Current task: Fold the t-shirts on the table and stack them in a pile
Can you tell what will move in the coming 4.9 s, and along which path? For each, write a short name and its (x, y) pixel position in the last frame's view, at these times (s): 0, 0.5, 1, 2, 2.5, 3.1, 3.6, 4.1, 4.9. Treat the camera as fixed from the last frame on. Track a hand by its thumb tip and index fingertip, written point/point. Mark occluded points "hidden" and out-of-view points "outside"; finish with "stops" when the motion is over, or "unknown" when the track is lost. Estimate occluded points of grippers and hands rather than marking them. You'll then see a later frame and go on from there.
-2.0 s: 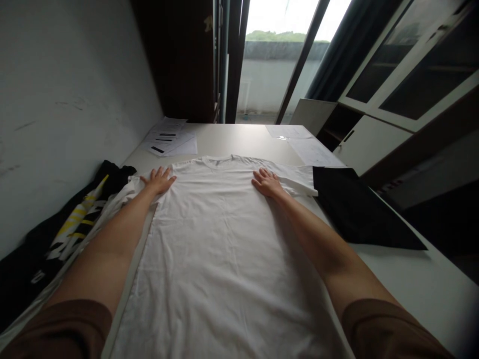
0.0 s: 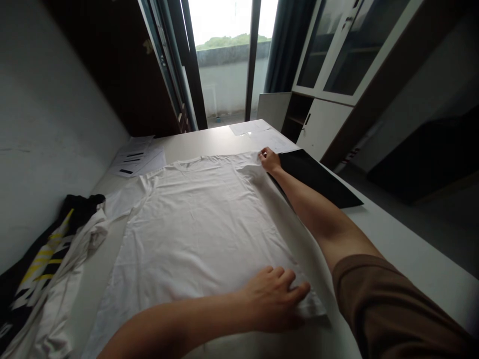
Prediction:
plain white t-shirt: (206, 229) (210, 231) (210, 233) (195, 245) (174, 249) (171, 251) (180, 243) (181, 238) (177, 246)
left hand: (309, 327)/(308, 285) (308, 302)/(312, 294) (314, 304)/(311, 295) (251, 319)/(264, 320) (224, 330)/(230, 326) (208, 344)/(216, 331) (236, 328)/(238, 286) (240, 328)/(249, 294) (249, 353)/(248, 313)

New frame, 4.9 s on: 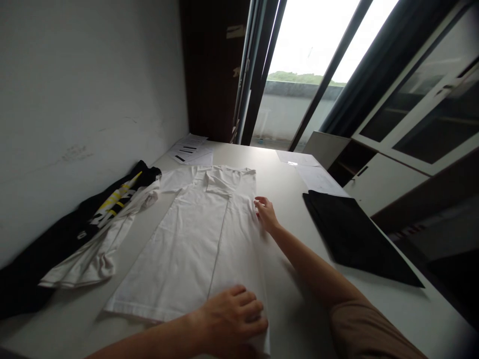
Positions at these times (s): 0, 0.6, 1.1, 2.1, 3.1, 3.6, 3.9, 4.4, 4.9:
plain white t-shirt: (210, 234) (210, 238) (237, 254) (232, 242) (248, 260) (266, 268) (263, 260) (261, 258) (262, 255)
left hand: outside/(265, 326) outside/(267, 348) outside (174, 298)/(169, 304) (227, 342)/(247, 312) outside/(278, 357) outside outside (251, 308)/(264, 285)

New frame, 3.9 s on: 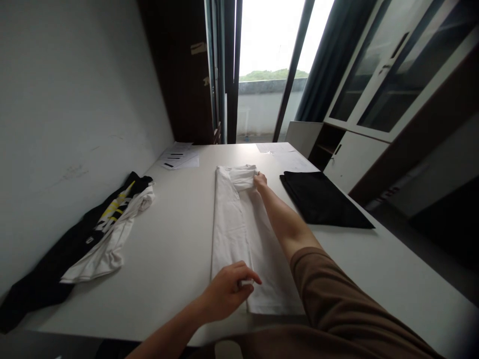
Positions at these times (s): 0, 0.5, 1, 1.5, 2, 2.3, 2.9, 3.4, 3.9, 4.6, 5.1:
plain white t-shirt: (245, 231) (246, 231) (247, 230) (238, 226) (236, 220) (242, 221) (246, 223) stops
left hand: (250, 292)/(262, 289) (254, 299)/(266, 290) (239, 266)/(247, 248) (246, 277)/(253, 252) (246, 276)/(254, 251) (246, 275)/(254, 249) (246, 276)/(254, 250) (245, 275)/(252, 251) (245, 275)/(252, 251) (245, 278)/(252, 255) (247, 305)/(260, 282)
right hand: (252, 173)/(251, 172) (257, 178)/(257, 176) (236, 182)/(234, 180) (218, 180)/(219, 174) (215, 175)/(216, 170) (238, 173)/(239, 171) (253, 174)/(255, 174) (248, 176)/(250, 176) (233, 180)/(233, 176) (252, 197)/(250, 192) (274, 233)/(265, 226)

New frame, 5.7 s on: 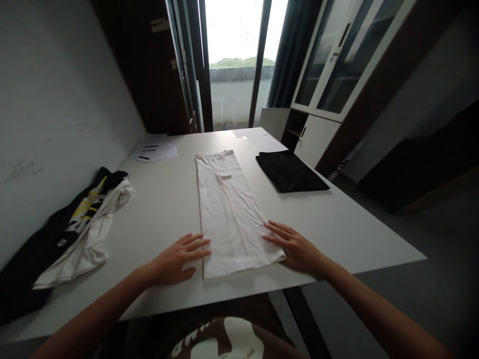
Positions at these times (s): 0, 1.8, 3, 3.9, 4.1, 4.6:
plain white t-shirt: (231, 207) (217, 246) (213, 201) stops
left hand: (194, 267)/(213, 254) (175, 247)/(192, 261) (190, 165)/(197, 172) (191, 179)/(191, 174) (206, 189)/(207, 182) (213, 218)/(216, 201)
right hand: (276, 256)/(263, 239) (265, 238)/(249, 245) (230, 162)/(228, 167) (231, 171)/(232, 172) (224, 173)/(222, 168) (214, 184)/(213, 177)

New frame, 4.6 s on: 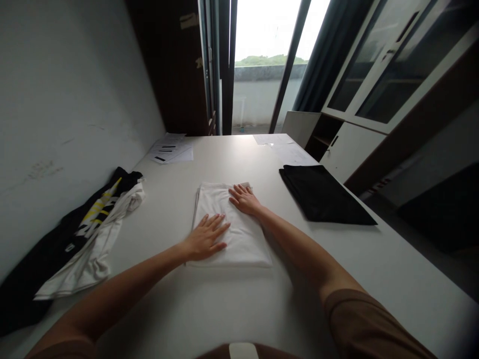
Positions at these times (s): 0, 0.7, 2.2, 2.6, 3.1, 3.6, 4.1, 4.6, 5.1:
plain white t-shirt: (229, 224) (219, 208) (209, 211) (209, 211) (215, 209) (208, 209) (212, 209) stops
left hand: (225, 244)/(230, 222) (214, 228)/(221, 214) (207, 185)/(206, 178) (192, 188)/(193, 180) (218, 216)/(219, 205) (235, 274)/(249, 255) (205, 207)/(203, 197) (210, 210)/(207, 199) (206, 206)/(200, 195)
right hand: (230, 198)/(229, 189) (222, 188)/(222, 182) (213, 237)/(206, 225) (213, 235)/(209, 223) (234, 216)/(238, 205) (245, 210)/(243, 202) (218, 228)/(221, 210) (228, 221)/(229, 207) (228, 222)/(230, 208)

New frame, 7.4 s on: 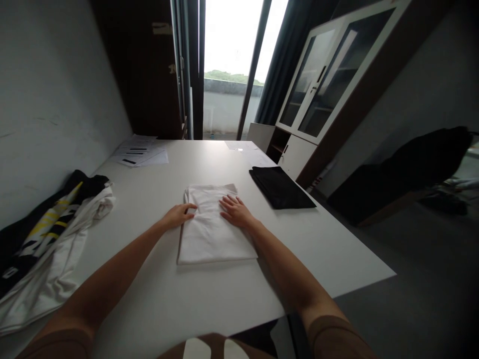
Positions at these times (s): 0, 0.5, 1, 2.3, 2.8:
plain white t-shirt: (215, 222) (218, 227) (216, 237) (212, 235) (211, 232)
left hand: (193, 215)/(197, 208) (195, 221)/(200, 215) (200, 211)/(201, 205) (194, 200)/(189, 191) (188, 213)/(184, 198)
right hand: (224, 209)/(223, 197) (235, 199)/(237, 191) (232, 201)/(236, 193) (226, 203)/(229, 192) (227, 203)/(231, 191)

